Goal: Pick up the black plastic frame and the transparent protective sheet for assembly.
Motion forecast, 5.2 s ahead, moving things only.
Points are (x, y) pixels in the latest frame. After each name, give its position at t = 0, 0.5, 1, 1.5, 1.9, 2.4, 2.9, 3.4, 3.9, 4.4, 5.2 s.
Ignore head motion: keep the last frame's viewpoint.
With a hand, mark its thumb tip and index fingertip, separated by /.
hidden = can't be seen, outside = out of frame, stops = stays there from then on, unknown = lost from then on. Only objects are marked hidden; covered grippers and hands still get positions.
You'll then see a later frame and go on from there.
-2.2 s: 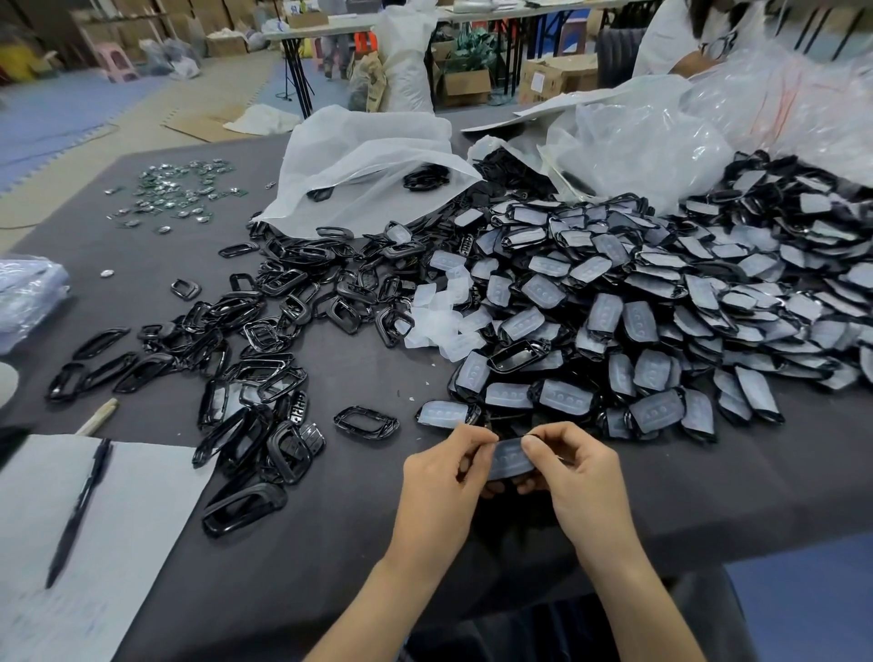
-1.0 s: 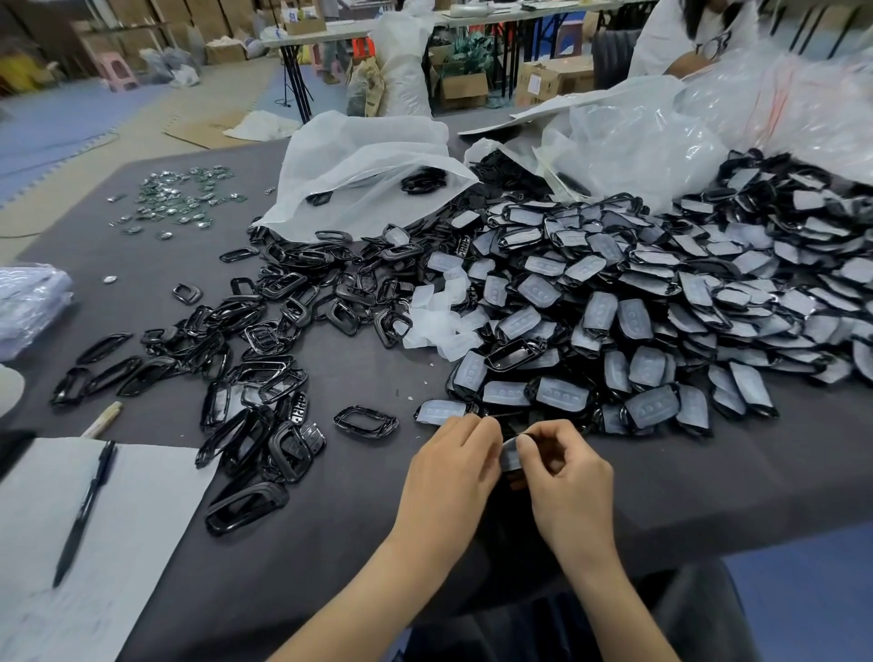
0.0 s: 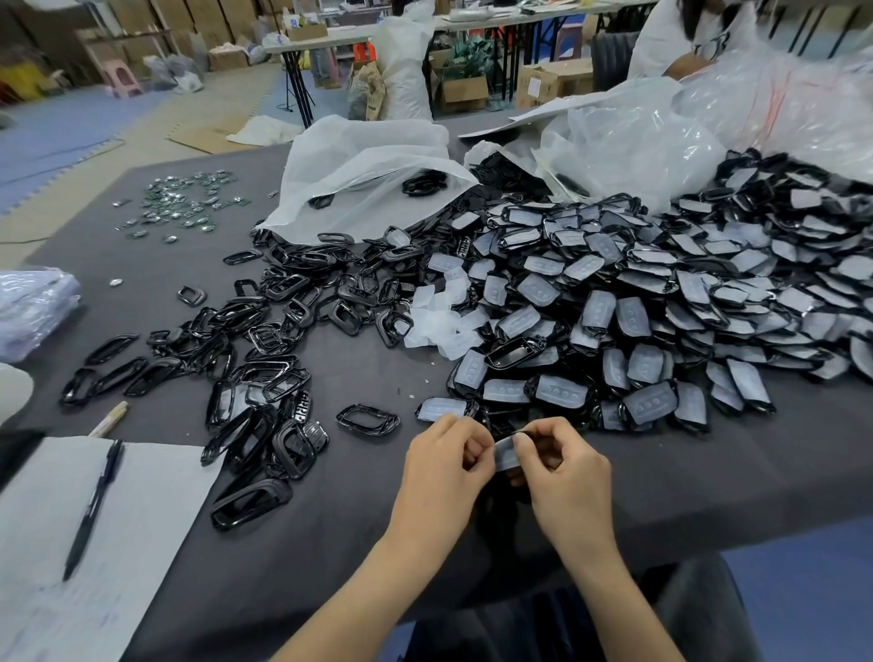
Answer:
black key fob cover with protective film: (505, 453) (499, 453) (501, 453) (511, 452) (510, 450) (510, 453) (510, 450) (509, 448) (532, 449) (528, 427) (532, 418)
left hand: (486, 450)/(490, 450) (465, 432)/(466, 432) (498, 446)/(502, 423) (495, 437)/(496, 434) (490, 441)/(492, 440) (488, 446)/(493, 446) (497, 433)/(507, 433) (490, 433)/(505, 433) (509, 458)/(534, 433) (507, 430)/(533, 422) (516, 438)/(520, 427)
right hand: (516, 436)/(517, 439) (518, 434)/(518, 441) (518, 435)/(519, 440) (523, 436)/(522, 440) (521, 435)/(522, 439) (520, 439)/(519, 444) (530, 431)/(528, 432) (527, 434)/(525, 430) (537, 435)/(538, 434) (560, 416)/(553, 432) (564, 407)/(559, 423)

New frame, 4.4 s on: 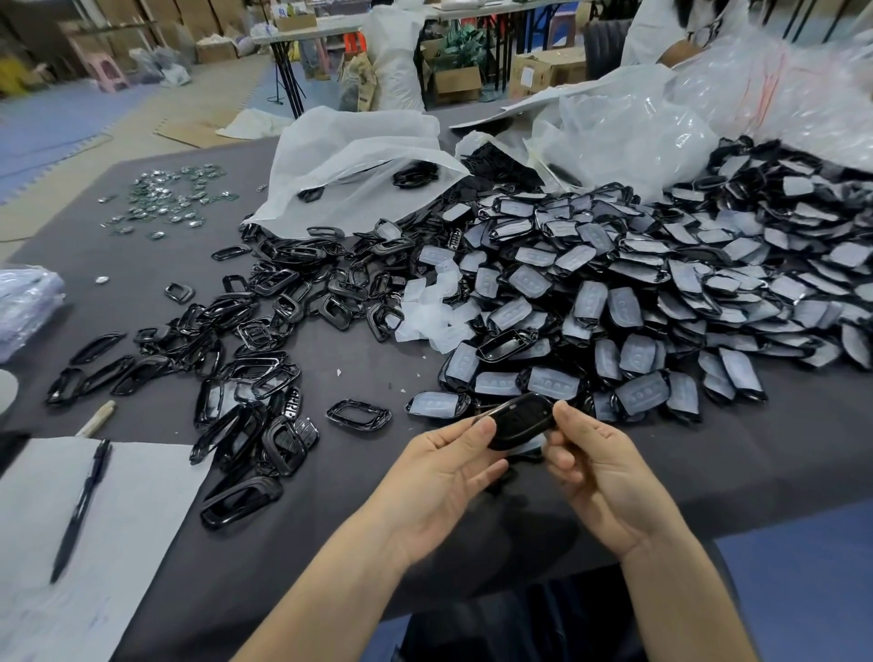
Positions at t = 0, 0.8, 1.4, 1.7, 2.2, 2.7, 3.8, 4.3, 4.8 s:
black key fob cover with protective film: (520, 420) (523, 412) (557, 432) (548, 430) (532, 441) (527, 432) stops
black plastic frame: hidden hidden hidden hidden hidden hidden hidden (442, 350) (477, 394)
left hand: (497, 424)/(524, 415) (506, 432)/(510, 421) (531, 452)/(537, 450) (507, 425)/(515, 439) (511, 440)/(524, 430) (488, 392)/(492, 379) (382, 325)/(371, 334) (442, 357)/(423, 371) (464, 410)/(486, 385)
right hand: (551, 409)/(544, 425) (555, 400)/(550, 415) (583, 397)/(557, 400) (570, 415)/(549, 399) (545, 428)/(538, 414) (568, 373)/(563, 363) (551, 294)/(545, 293) (494, 451)/(487, 427) (517, 381)/(516, 380)

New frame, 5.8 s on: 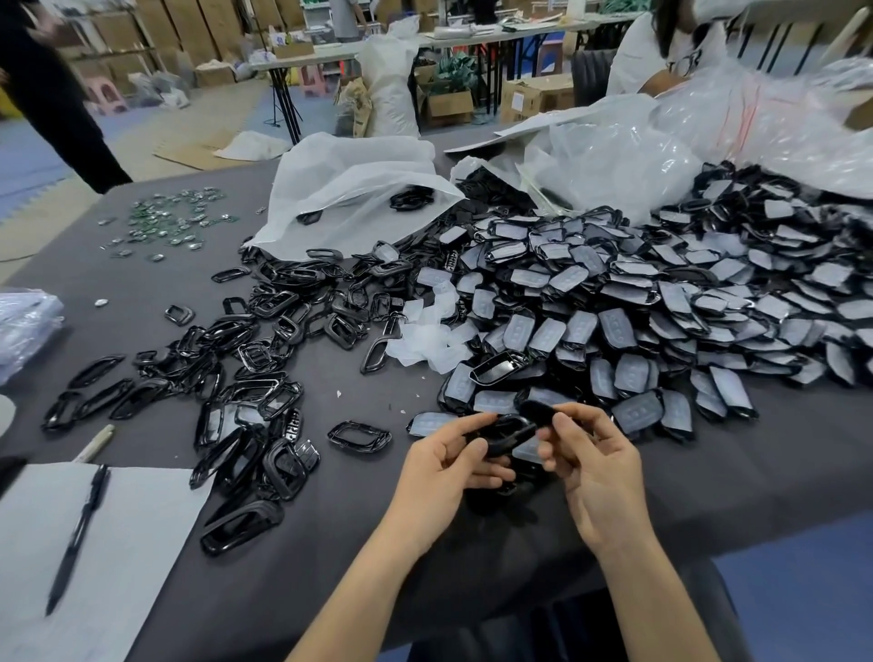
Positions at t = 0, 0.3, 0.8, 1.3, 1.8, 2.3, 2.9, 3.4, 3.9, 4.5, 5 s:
black plastic frame: (502, 437) (503, 439) (505, 446) (494, 438) (494, 419) (493, 417) (508, 439) (505, 448) (510, 451) (500, 446) (502, 444)
black key fob button insert: (537, 411) (532, 404) (528, 415) (528, 418) (558, 413) (548, 423) (513, 439) (508, 449) (510, 452) (502, 447) (505, 444)
left hand: (479, 441)/(497, 417) (479, 447)/(502, 444) (479, 448)/(500, 445) (476, 441)/(488, 419) (473, 434)/(483, 410) (470, 436)/(477, 431) (476, 444)/(495, 428) (479, 443)/(502, 425) (482, 443)/(503, 430) (488, 446)/(494, 446) (489, 440)/(498, 436)
right hand: (551, 419)/(551, 414) (542, 430)/(540, 426) (536, 433)/(543, 425) (542, 431)/(545, 425) (548, 428)/(557, 421) (546, 425)/(538, 399) (553, 426)/(533, 424) (522, 449)/(527, 435) (515, 452)/(524, 432) (523, 449)/(531, 431) (530, 442)/(536, 424)

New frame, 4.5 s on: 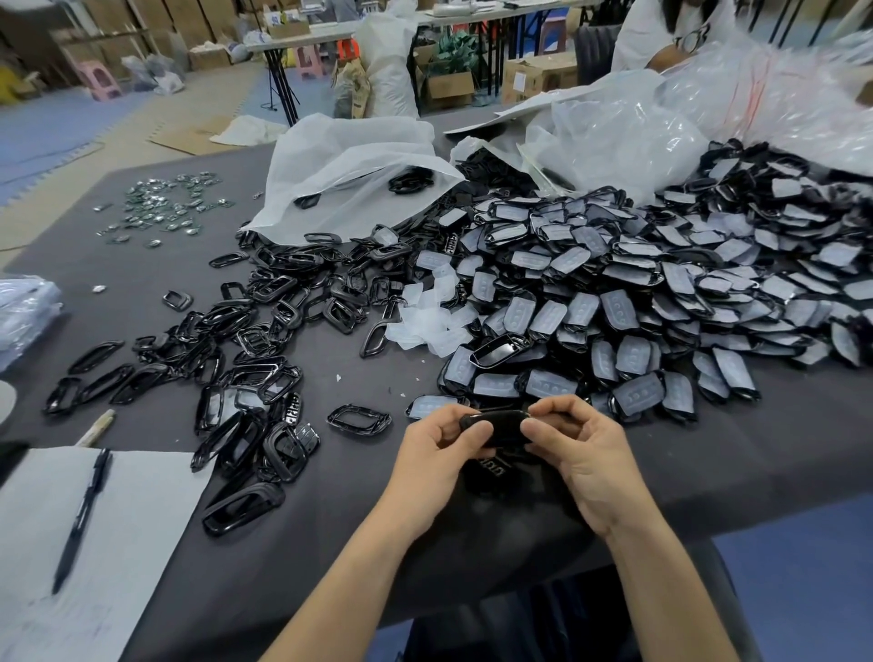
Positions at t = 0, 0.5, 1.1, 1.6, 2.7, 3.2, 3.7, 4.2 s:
black plastic frame: (499, 427) (502, 425) (463, 399) (438, 383) (439, 411) (452, 423) (444, 417) (452, 418)
black key fob button insert: (502, 429) (505, 425) (463, 399) (438, 383) (439, 411) (452, 423) (444, 417) (452, 418)
transparent protective sheet: hidden hidden hidden hidden (479, 347) (476, 380) (497, 373) (491, 369)
left hand: (487, 428)/(494, 428) (489, 421)/(498, 418) (449, 388)/(461, 384) (429, 383)/(433, 403) (439, 411)/(448, 388) (448, 431)/(470, 404) (444, 420)/(462, 393) (451, 421)/(466, 388)
right hand: (523, 430)/(531, 413) (530, 423)/(536, 406) (461, 336)/(463, 340) (453, 335)/(452, 335) (484, 336)/(493, 350) (481, 374)/(481, 370) (509, 357)/(505, 363) (505, 364)/(509, 340)

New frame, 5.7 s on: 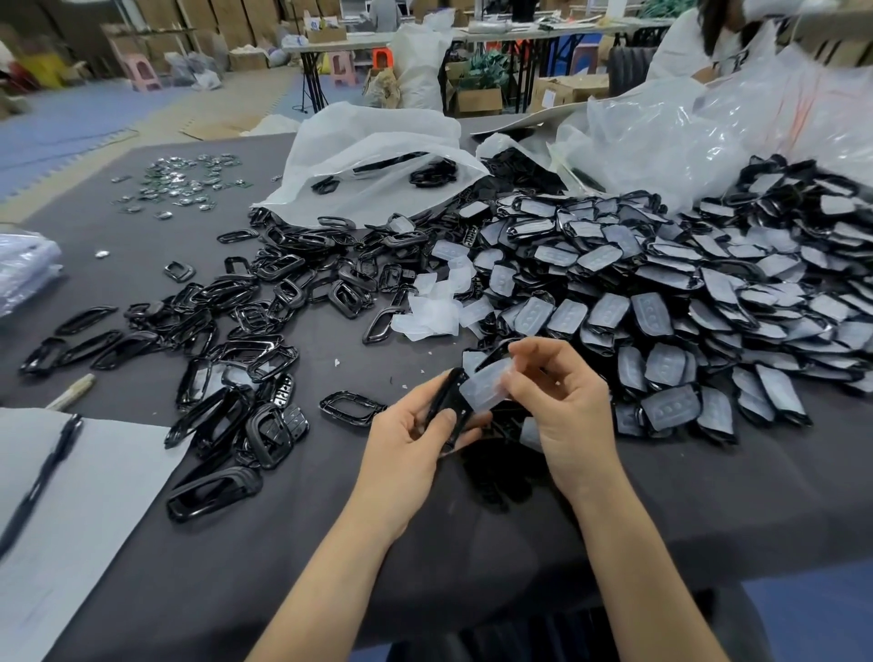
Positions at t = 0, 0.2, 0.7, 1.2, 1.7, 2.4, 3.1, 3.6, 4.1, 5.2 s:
black plastic frame: (447, 407) (445, 396) (454, 396) (463, 409) (473, 419) (475, 425) (477, 430) (476, 428) (476, 419) (477, 412)
black key fob button insert: (447, 407) (445, 396) (454, 396) (463, 409) (473, 419) (475, 425) (477, 430) (476, 428) (476, 419) (477, 412)
transparent protective sheet: (486, 385) (464, 418) (465, 406) (470, 415) (477, 419) (477, 425) (478, 432) (478, 428) (476, 420) hidden
left hand: (450, 412)/(468, 372) (446, 403)/(459, 372) (470, 405)/(468, 370) (477, 416)/(484, 374) (470, 432)/(492, 394) (461, 415)/(485, 395) (465, 418)/(493, 396) (462, 416)/(488, 393) (464, 409)/(484, 385) (451, 394)/(483, 393)
right hand: (499, 377)/(506, 357) (477, 406)/(481, 396) (478, 391)/(481, 385) (480, 396)/(500, 385) (490, 402)/(480, 388) (483, 398)/(482, 397) (477, 409)/(483, 404) (485, 400)/(479, 401) (487, 393)/(483, 395) (493, 395)/(505, 415)

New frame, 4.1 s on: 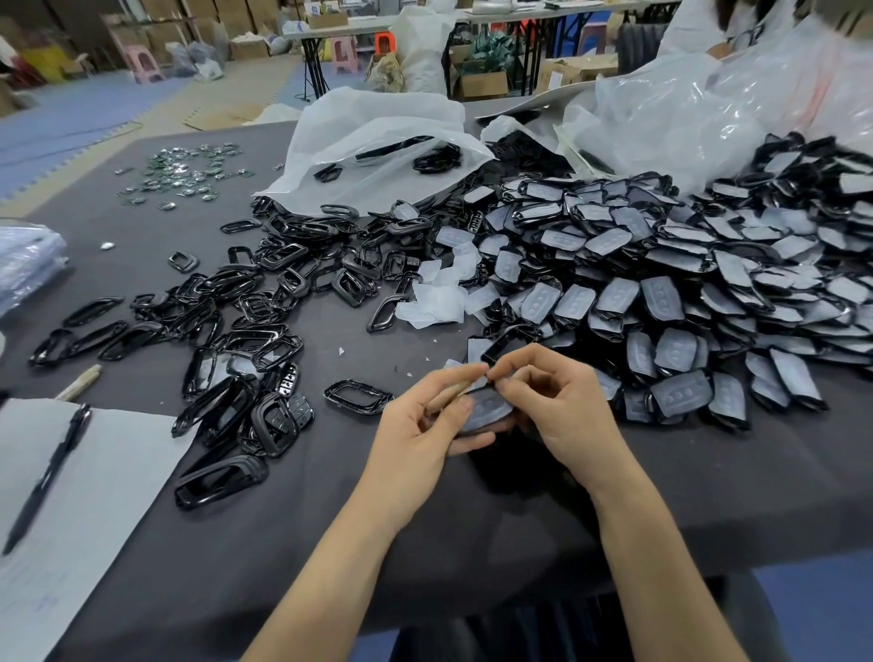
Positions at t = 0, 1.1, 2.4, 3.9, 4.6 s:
black plastic frame: (484, 407) (486, 399) (472, 392) hidden hidden
black key fob button insert: (484, 407) (486, 399) (472, 392) hidden hidden
black key fob cover with protective film: (429, 388) (429, 388) (429, 388) (429, 388) (467, 386)
left hand: (472, 396)/(492, 372) (459, 381)/(492, 380) (443, 380)/(470, 375) (478, 411)/(494, 375) (446, 405)/(461, 384)
right hand: (496, 380)/(491, 382) (502, 382)/(514, 402) (503, 381)/(491, 389) (582, 300)/(587, 289) (688, 207)/(686, 198)

